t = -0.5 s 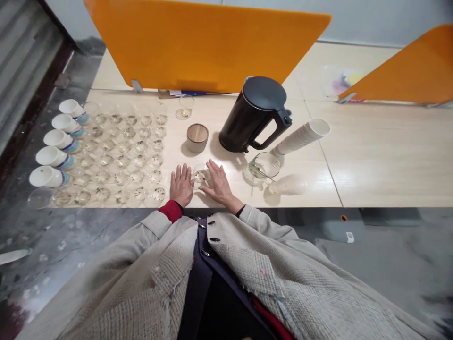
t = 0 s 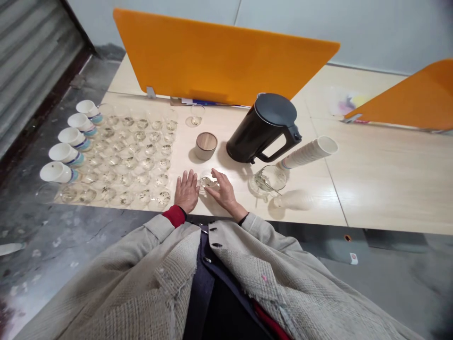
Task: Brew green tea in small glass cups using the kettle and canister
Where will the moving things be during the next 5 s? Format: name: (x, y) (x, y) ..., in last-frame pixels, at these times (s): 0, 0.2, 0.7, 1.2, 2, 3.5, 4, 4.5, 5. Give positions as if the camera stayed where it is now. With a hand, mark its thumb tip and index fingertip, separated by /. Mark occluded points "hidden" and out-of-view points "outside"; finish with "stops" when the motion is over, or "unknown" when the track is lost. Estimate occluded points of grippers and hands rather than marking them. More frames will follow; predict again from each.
small glass cup with tea leaves: (206, 183) (209, 170) (192, 122) (185, 136) (180, 139) stops
small glass cup with tea leaves: (195, 116) (195, 116) (195, 116) (195, 116) (195, 116) (182, 126) stops
right hand: (204, 186)/(209, 169) (210, 174)/(222, 151) (189, 129)/(193, 108) (189, 143)/(187, 127) (198, 126)/(200, 102) (192, 128)/(185, 113) (188, 131)/(184, 113) (189, 128)/(184, 113) (190, 127)/(184, 111)

